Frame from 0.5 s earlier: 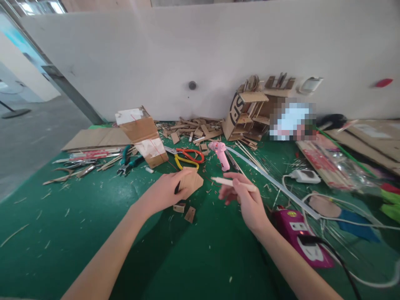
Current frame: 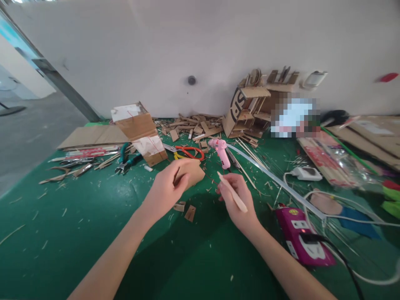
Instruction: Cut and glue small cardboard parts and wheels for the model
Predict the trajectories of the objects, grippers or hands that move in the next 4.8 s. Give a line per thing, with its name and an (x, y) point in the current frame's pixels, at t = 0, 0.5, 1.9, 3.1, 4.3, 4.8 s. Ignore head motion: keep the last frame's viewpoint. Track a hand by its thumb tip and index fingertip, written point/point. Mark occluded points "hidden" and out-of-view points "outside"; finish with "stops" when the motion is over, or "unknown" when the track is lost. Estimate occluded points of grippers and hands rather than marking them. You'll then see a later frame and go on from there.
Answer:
flat brown cardboard cutout: (190, 173) (174, 168) (162, 161) (166, 148) (161, 169) (164, 172)
white pen-shaped craft tool: (233, 193) (205, 174) hidden (208, 170) stops
scissors with yellow and red handles: (186, 153) (186, 153) (184, 154) (209, 194) (198, 210) (198, 214)
left hand: (188, 175)/(193, 162) (173, 165)/(162, 165) (158, 161)/(155, 158) (167, 152)/(165, 145) (161, 169)/(161, 167) (165, 169)/(165, 169)
right hand: (222, 185)/(222, 180) (218, 181)/(203, 163) (189, 165)/(194, 160) (201, 213)/(203, 198) (196, 219)/(204, 222) (193, 222)/(205, 230)

